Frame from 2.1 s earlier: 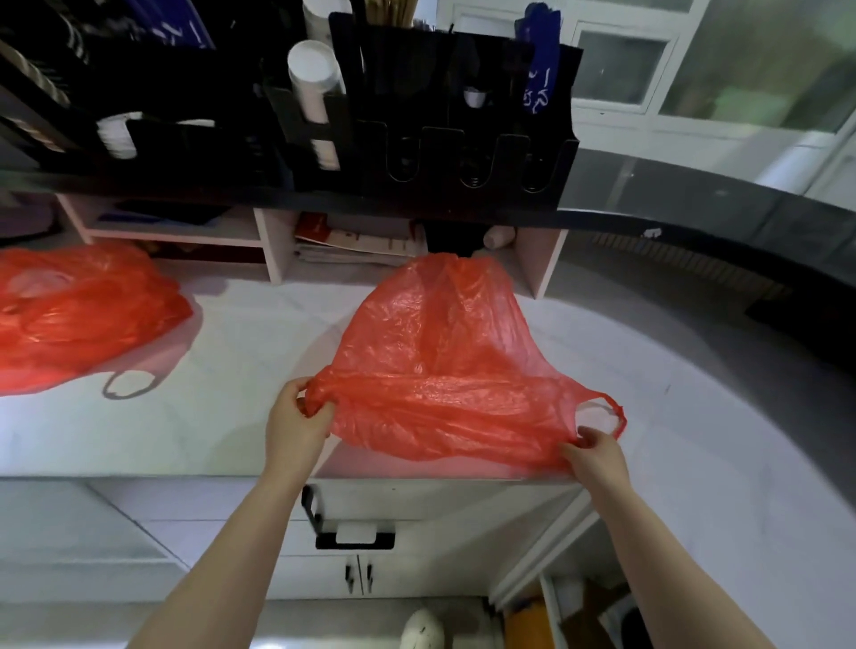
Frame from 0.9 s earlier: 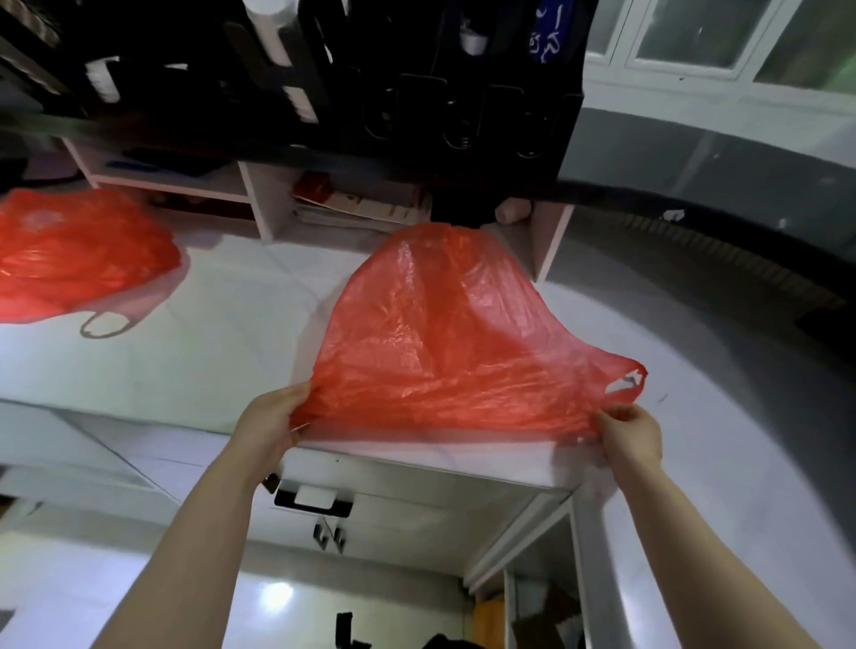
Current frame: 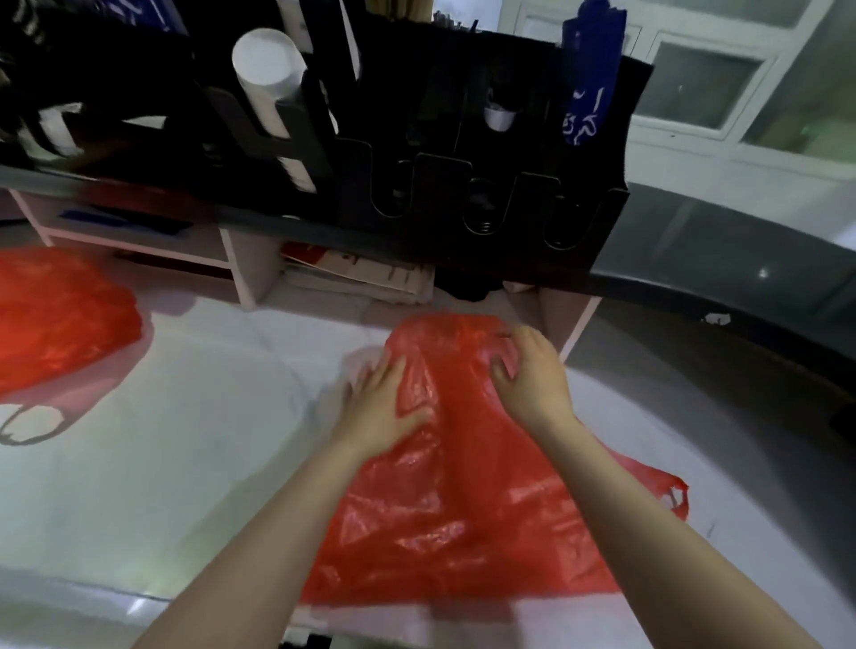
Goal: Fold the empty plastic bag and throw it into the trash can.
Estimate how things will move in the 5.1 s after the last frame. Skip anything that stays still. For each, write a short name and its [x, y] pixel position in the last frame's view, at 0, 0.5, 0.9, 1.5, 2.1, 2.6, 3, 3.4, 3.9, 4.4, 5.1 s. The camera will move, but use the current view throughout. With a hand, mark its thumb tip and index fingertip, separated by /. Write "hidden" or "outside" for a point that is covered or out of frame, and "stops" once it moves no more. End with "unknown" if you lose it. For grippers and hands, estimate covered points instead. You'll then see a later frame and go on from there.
red plastic bag: [461, 475] [462, 533] [463, 538] [460, 542] [419, 528] [417, 516] [428, 513] [430, 502] [439, 505] [446, 485] [437, 475]
left hand: [427, 407]/[399, 350] [443, 483]/[436, 419] [413, 404]/[426, 396] [413, 420]/[413, 431] [325, 373]/[326, 375] [330, 356]/[350, 384] [335, 366]/[354, 382] [321, 352]/[324, 361] [341, 372]/[320, 370] [386, 345]/[387, 342] [367, 333]/[370, 334]
right hand: [499, 361]/[497, 333] [506, 454]/[499, 418] [559, 435]/[554, 426] [584, 456]/[579, 451] [641, 463]/[634, 457] [687, 448]/[650, 461] [696, 454]/[656, 449] [692, 456]/[669, 442] [680, 428]/[674, 420] [499, 367]/[500, 350] [454, 364]/[451, 367]

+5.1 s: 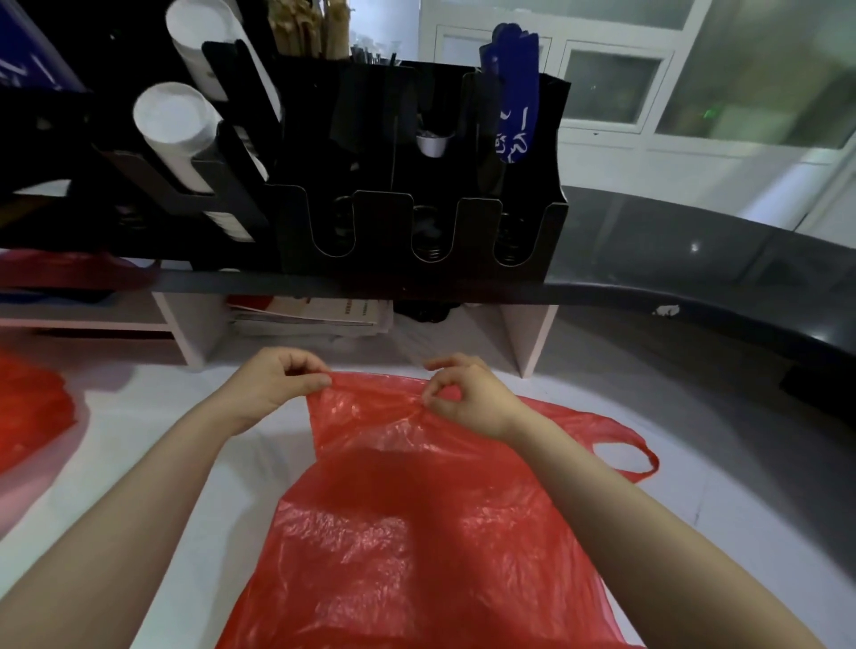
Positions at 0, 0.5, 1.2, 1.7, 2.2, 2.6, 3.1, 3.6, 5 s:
red plastic bag: [425, 522] [397, 510] [385, 531] [412, 545] [432, 527] [429, 547] [416, 549] [418, 547] [422, 557]
left hand: [328, 382]/[332, 383] [305, 356]/[316, 357] [270, 388]/[272, 390] [283, 454]/[298, 462] [266, 516]/[283, 538] [267, 581]/[267, 623] [201, 632]/outside [147, 612]/outside [385, 429]/[376, 393]
right hand: [425, 400]/[422, 403] [432, 443]/[454, 445] [516, 452]/[542, 465] [497, 437]/[504, 396] [451, 442]/[464, 421] [321, 371]/[334, 356] [351, 369]/[356, 377] [347, 355]/[353, 352] [567, 452]/[573, 464]

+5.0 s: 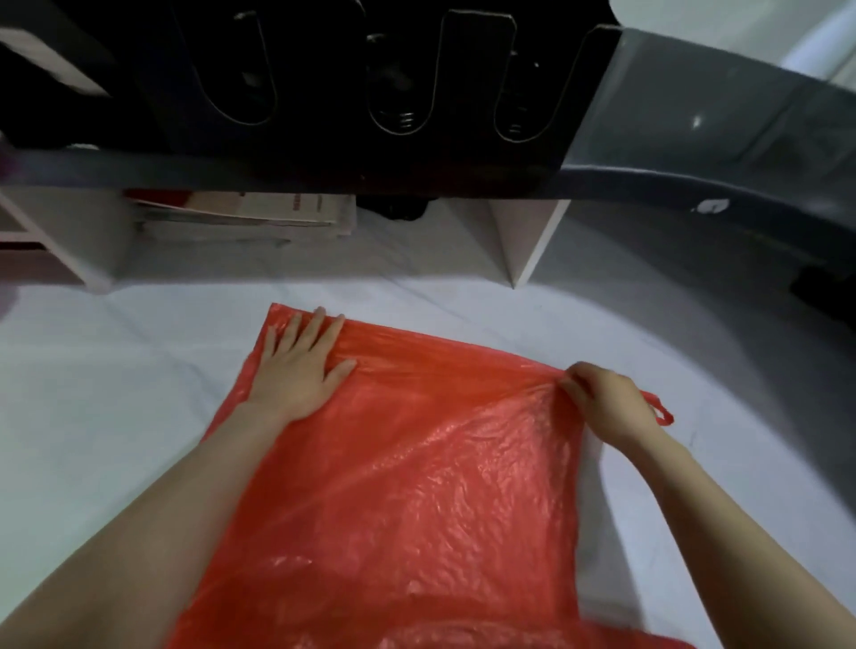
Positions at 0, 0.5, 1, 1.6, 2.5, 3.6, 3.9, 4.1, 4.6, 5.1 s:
red plastic bag: [401, 495] [398, 490] [413, 492] [443, 524] [452, 486] [474, 500] [478, 507] [466, 491] [464, 488] [469, 522]
left hand: [352, 359]/[339, 313] [340, 349]/[321, 306] [336, 349]/[316, 307] [300, 533]/[283, 463] [238, 613]/[238, 534] outside/[258, 561] outside/[259, 564] outside/[257, 563] outside/[245, 562] outside/[257, 644]
right hand: [564, 378]/[569, 390] [490, 377]/[495, 337] [552, 368]/[579, 341] [502, 590]/[484, 523] [705, 589]/[691, 566] [765, 579]/[771, 545] [522, 635]/[536, 549] [481, 626]/[482, 545] [580, 608]/[616, 525] [640, 630]/[637, 589]

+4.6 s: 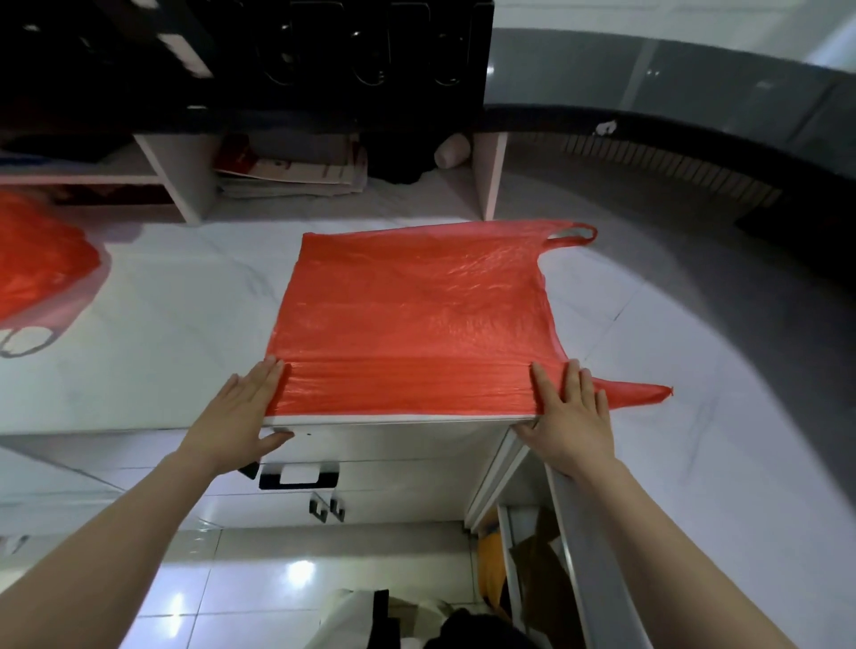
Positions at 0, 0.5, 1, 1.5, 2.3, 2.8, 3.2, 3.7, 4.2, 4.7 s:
red plastic bag: [421, 321] [420, 332] [424, 309] [381, 307] [335, 303] [359, 317] [361, 319] stops
left hand: [292, 432]/[274, 358] [275, 431]/[279, 404] [248, 322]/[254, 329] [213, 304]/[224, 305] [145, 319]/[157, 320] [198, 361]/[196, 362] [207, 340]/[209, 348] [205, 345]/[201, 353] [191, 345]/[199, 353] [208, 345]/[202, 344]
right hand: [510, 415]/[539, 358] [545, 413]/[544, 387] [593, 335]/[618, 296] [507, 344]/[523, 358] [469, 281]/[465, 305] [485, 296]/[488, 316] [489, 295]/[487, 316] [483, 310]/[478, 327] [481, 318]/[485, 317] [497, 312]/[502, 312]

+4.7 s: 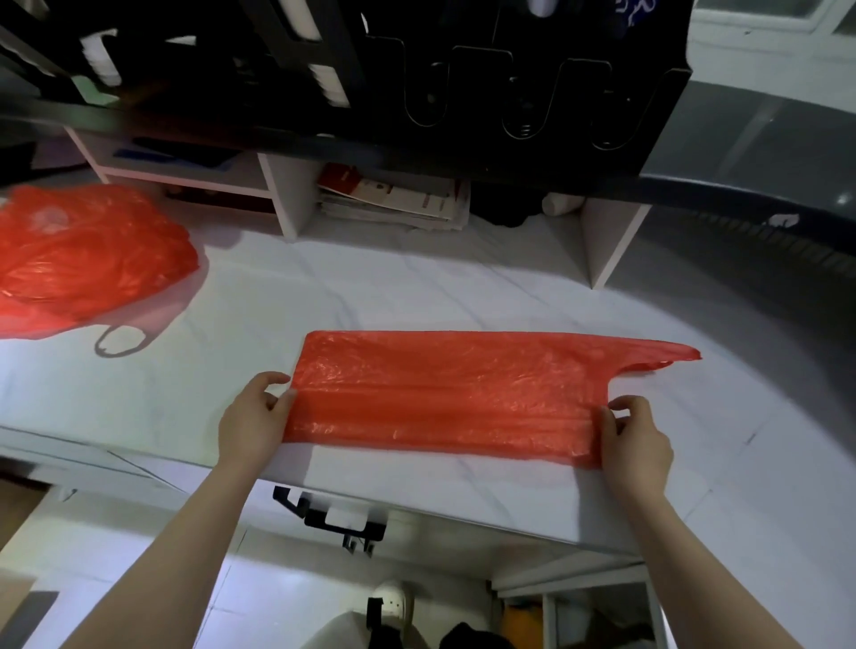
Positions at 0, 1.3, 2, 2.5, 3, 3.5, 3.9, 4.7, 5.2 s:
red plastic bag: [455, 393] [470, 386] [469, 376] [475, 376] [469, 375] [473, 376] [477, 375] [464, 384] [400, 376]
left hand: [292, 384]/[285, 380] [392, 364]/[392, 318] [436, 394]/[434, 343] [430, 384]/[435, 340] [429, 357]/[424, 316] [453, 349]/[446, 307] [482, 353]/[479, 313] [461, 349]/[456, 321] [318, 359]/[323, 332]
right hand: [608, 408]/[613, 409] [615, 425]/[614, 427] [495, 392]/[513, 355] [533, 391]/[563, 360] [477, 351]/[489, 317] [509, 341]/[524, 308] [589, 352]/[605, 325] [520, 369]/[530, 338] [440, 387]/[464, 358]

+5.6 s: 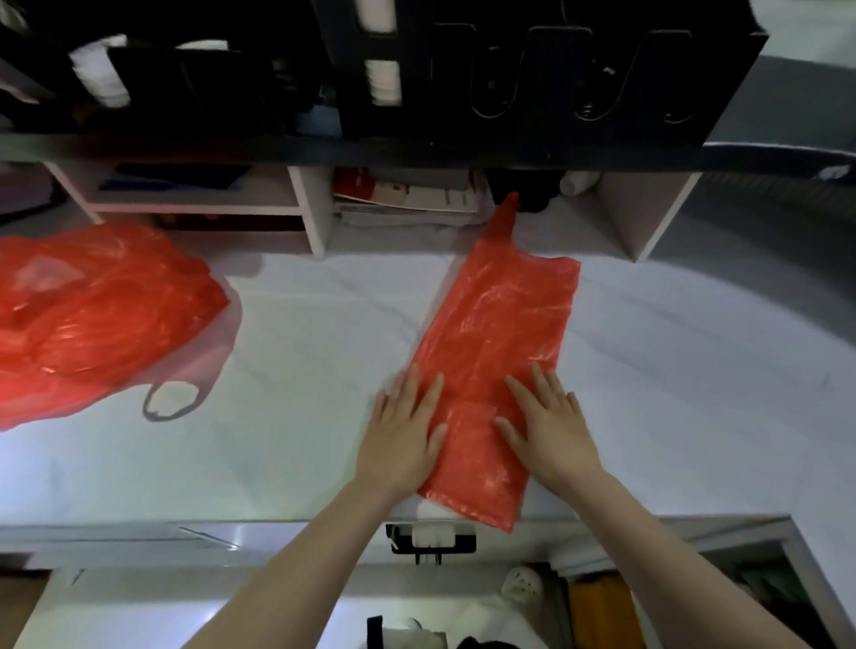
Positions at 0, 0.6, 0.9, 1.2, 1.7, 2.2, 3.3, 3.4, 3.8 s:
red plastic bag: [492, 368] [480, 370] [494, 355] [496, 357] [504, 364] [500, 361] [507, 354] stops
left hand: [445, 414]/[434, 367] [382, 414]/[396, 367] [443, 455]/[451, 406] [435, 446]/[449, 407] [425, 456]/[439, 415] [404, 458]/[431, 434] [478, 429]/[466, 376] stops
right hand: [498, 414]/[513, 370] [471, 437]/[490, 386] [504, 425]/[530, 366] [483, 450]/[496, 397] [521, 493]/[533, 435] [529, 518]/[535, 446] [470, 421]/[463, 378] [475, 410]/[467, 369] [508, 357]/[509, 318]

